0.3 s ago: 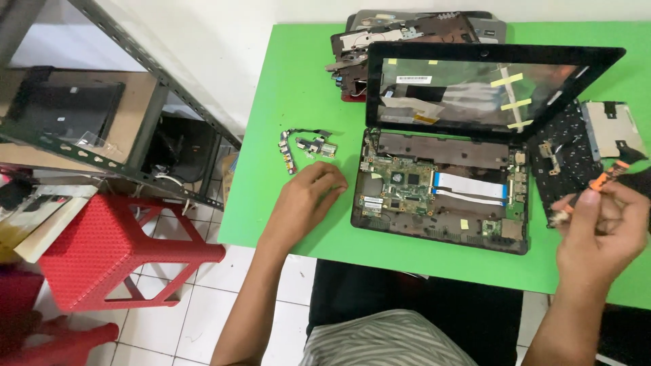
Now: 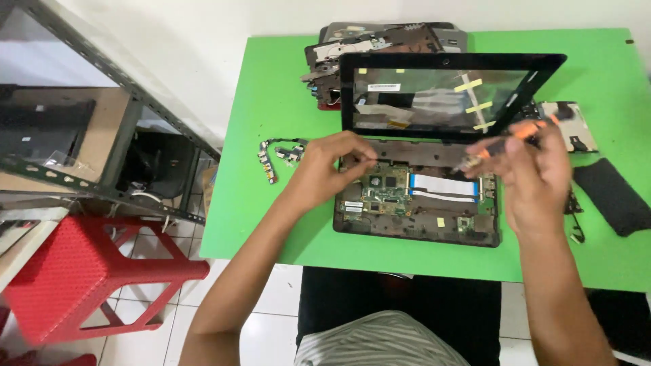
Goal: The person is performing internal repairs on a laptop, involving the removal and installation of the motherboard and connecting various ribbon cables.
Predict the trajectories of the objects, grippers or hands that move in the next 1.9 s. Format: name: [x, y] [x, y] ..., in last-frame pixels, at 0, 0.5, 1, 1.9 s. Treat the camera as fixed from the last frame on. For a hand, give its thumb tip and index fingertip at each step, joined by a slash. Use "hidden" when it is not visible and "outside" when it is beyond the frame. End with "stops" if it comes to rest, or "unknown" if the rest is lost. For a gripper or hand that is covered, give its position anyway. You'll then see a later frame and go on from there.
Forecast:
orange and black screwdriver: [500, 145] [471, 139] [461, 140] [463, 142]
left hand: [372, 166]/[376, 162] [421, 162]/[418, 151] [396, 140]/[394, 128] [395, 142]/[397, 132]
right hand: [511, 140]/[512, 132] [490, 136]/[493, 128] [479, 139]/[486, 131] [473, 145]/[483, 138]

